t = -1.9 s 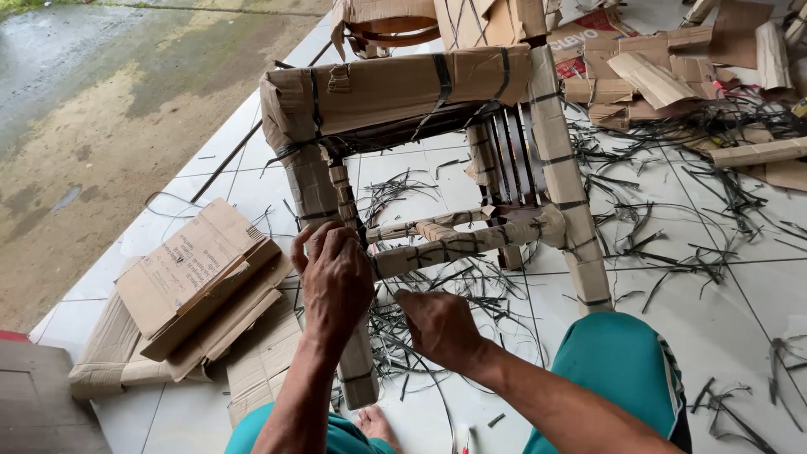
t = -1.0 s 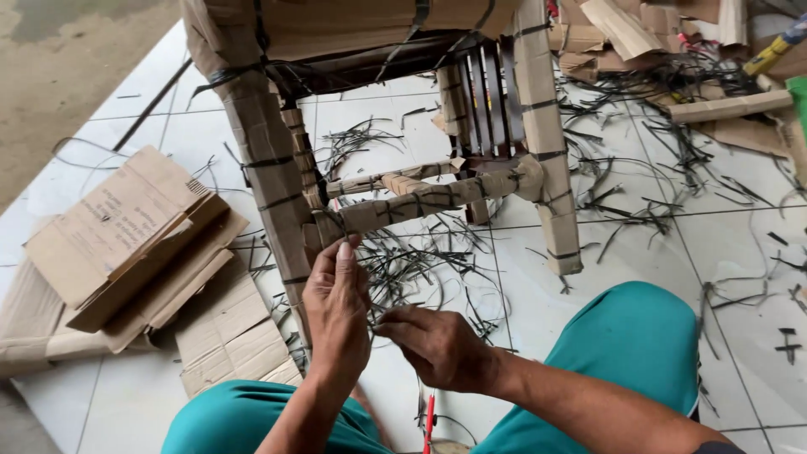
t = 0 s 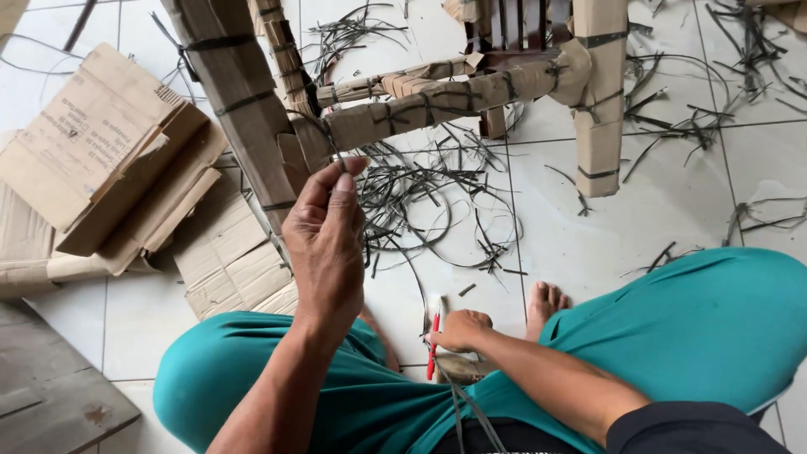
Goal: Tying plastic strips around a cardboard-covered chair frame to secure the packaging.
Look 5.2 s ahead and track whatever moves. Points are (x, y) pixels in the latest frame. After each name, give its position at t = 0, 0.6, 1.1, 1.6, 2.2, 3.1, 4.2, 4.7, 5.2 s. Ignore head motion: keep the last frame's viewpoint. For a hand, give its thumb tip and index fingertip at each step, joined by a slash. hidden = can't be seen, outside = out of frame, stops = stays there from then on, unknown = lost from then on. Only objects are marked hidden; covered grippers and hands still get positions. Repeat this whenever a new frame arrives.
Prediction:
red utility knife: (434, 343) (427, 352) (426, 297) (368, 228) (361, 187) (321, 227) (460, 245) (477, 274) (464, 281)
black plastic strip: (340, 161) (347, 165) (334, 172) (326, 177) (290, 142) (312, 116) hidden hidden hidden
left hand: (345, 178)/(361, 161) (355, 181)/(375, 166) (336, 189)/(357, 185) (329, 194)/(337, 205) (300, 144)/(278, 108) (323, 120)/(320, 133) (363, 256)/(369, 254) (387, 238)/(385, 206) (322, 169)/(275, 144)
right hand: (429, 337)/(451, 332) (435, 329)/(433, 325) (439, 269)/(431, 266) (420, 210)/(383, 215) (418, 160)/(372, 174) (396, 182)/(355, 201) (443, 220)/(426, 230) (458, 266)/(457, 274) (451, 279)/(454, 275)

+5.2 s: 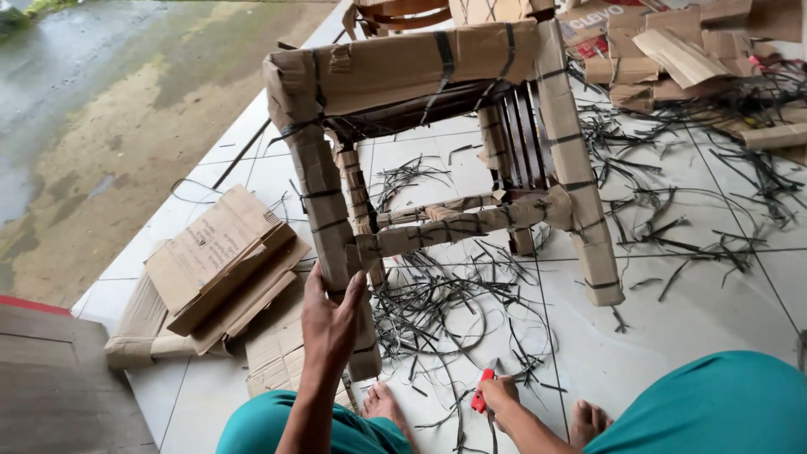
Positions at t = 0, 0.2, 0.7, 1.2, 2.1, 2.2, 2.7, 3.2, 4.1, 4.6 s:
red utility knife: (484, 387) (479, 394) (480, 396) (481, 419) stops
long black plastic strip: hidden hidden hidden (519, 319) (484, 290) (499, 260) (551, 246) (565, 289) (451, 346) (494, 325)
left hand: (360, 274)/(332, 256) (352, 233)/(341, 237) (351, 235)/(340, 232) (342, 237)/(339, 234) (471, 307)/(474, 317) (448, 288)/(447, 314) (390, 272)/(383, 304) (437, 341)/(420, 359) (433, 273)/(449, 262) (473, 331)/(477, 313)
right hand: (482, 392)/(486, 388) (480, 393)/(485, 388) (481, 406)/(494, 386) (531, 327)/(548, 326) (510, 284)/(492, 273) (586, 214)/(573, 219) (779, 202)/(779, 191) outside (496, 375)/(484, 387) (516, 272)/(486, 270)

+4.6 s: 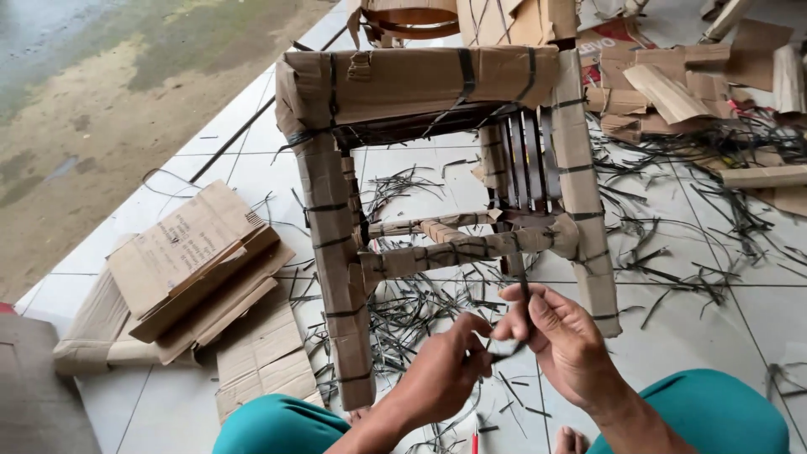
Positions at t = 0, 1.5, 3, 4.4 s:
long black plastic strip: (507, 352) (477, 330) (492, 358) (413, 261)
left hand: (483, 357)/(487, 337) (468, 317)/(438, 345) (358, 220)/(311, 204) (277, 154)/(298, 163)
right hand: (534, 300)/(502, 295) (487, 354)/(492, 358) (479, 280)/(475, 299) (353, 175)/(348, 182)

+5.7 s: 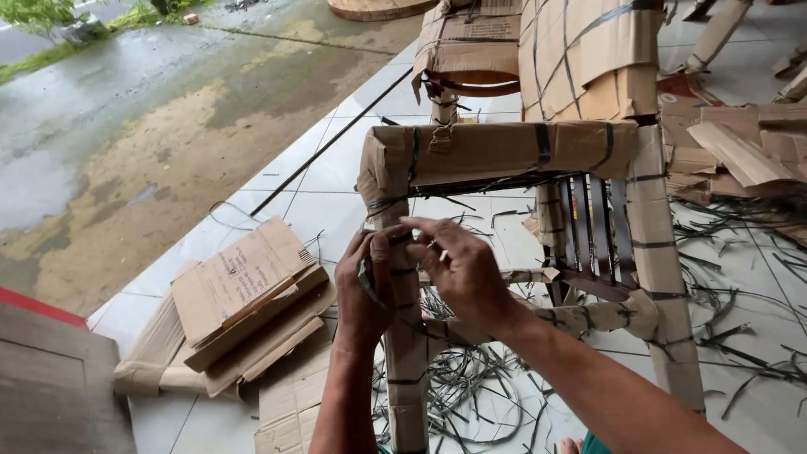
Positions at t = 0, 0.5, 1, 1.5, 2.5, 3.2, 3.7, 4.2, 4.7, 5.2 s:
long black plastic strip: (375, 293) (358, 288) (383, 308) (383, 311) (394, 309) (402, 314) (390, 304) (402, 307) (403, 308) (401, 315)
left hand: (377, 234)/(408, 227) (366, 222)/(395, 239) (391, 244)/(401, 234) (395, 255)/(402, 233) (392, 253)/(393, 245) (392, 250)/(399, 237) (383, 249)/(391, 241) (382, 244)/(385, 235) (381, 242)/(375, 249) (388, 249)/(382, 254)
right hand: (410, 244)/(402, 216) (411, 218)/(405, 226) (397, 231)/(393, 234) (408, 251)/(408, 260) (418, 234)/(414, 248) (404, 254)/(403, 264) (400, 250)/(403, 235) (402, 248)/(395, 240) (398, 247)/(391, 222) (392, 244)/(387, 237)

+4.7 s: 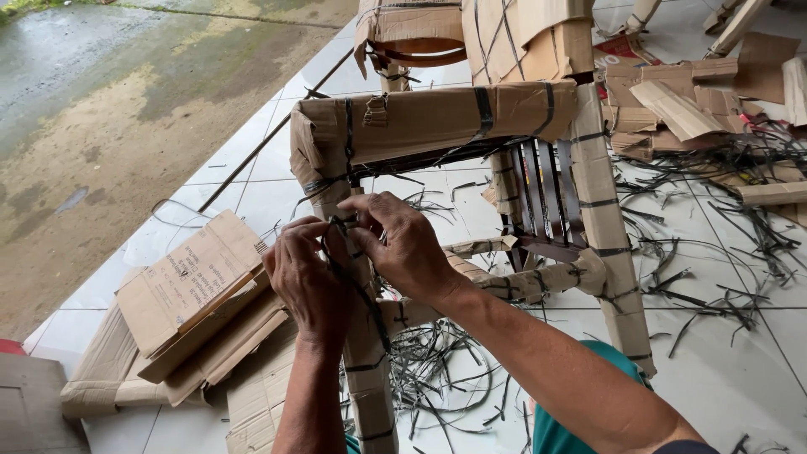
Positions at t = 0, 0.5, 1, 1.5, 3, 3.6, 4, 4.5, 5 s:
long black plastic strip: (359, 290) (358, 298) (356, 297) (347, 299) (299, 313) (320, 315) (307, 317) (301, 322) (323, 313)
left hand: (331, 224)/(324, 231) (339, 230)/(332, 236) (337, 233)/(338, 236) (332, 234)/(330, 235) (308, 226)/(313, 240) (337, 227)/(341, 237) (337, 231)/(345, 238) (342, 235)/(340, 238) (333, 236)/(333, 239)
right hand: (348, 228)/(338, 201) (343, 225)/(336, 218) (350, 223)/(350, 224) (356, 220)/(351, 224) (367, 212)/(366, 223) (347, 225)/(346, 232) (346, 235)/(337, 234) (352, 237)/(338, 234) (345, 242)/(342, 237)

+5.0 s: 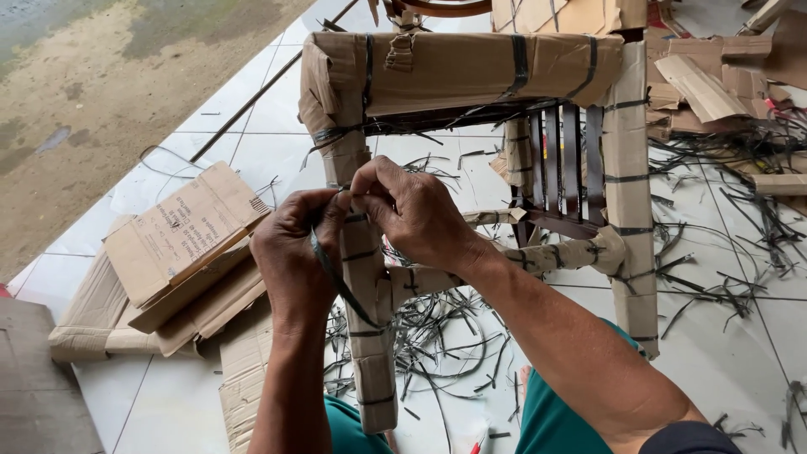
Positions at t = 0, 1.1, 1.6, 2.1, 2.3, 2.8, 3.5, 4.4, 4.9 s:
red utility knife: (477, 446) (477, 446) (477, 446) (477, 446) (477, 446) (477, 446) (477, 446) outside (479, 441)
long black plastic strip: (332, 275) (333, 269) (301, 270) (305, 254) (292, 264) (280, 279) (321, 273) (334, 251) (334, 251)
left hand: (346, 193)/(345, 196) (346, 185)/(322, 180) (315, 184)/(315, 206) (292, 154)/(307, 180) (295, 168)/(308, 191) (299, 185)/(295, 195) (333, 203)/(330, 196) (377, 216)/(364, 215) (350, 198)/(281, 170)
right hand: (357, 200)/(355, 194) (367, 176)/(369, 192) (380, 166)/(380, 184) (354, 166)/(361, 183) (358, 172)/(363, 190) (385, 176)/(384, 191) (424, 297)/(430, 316) outside (481, 424)/(488, 429)

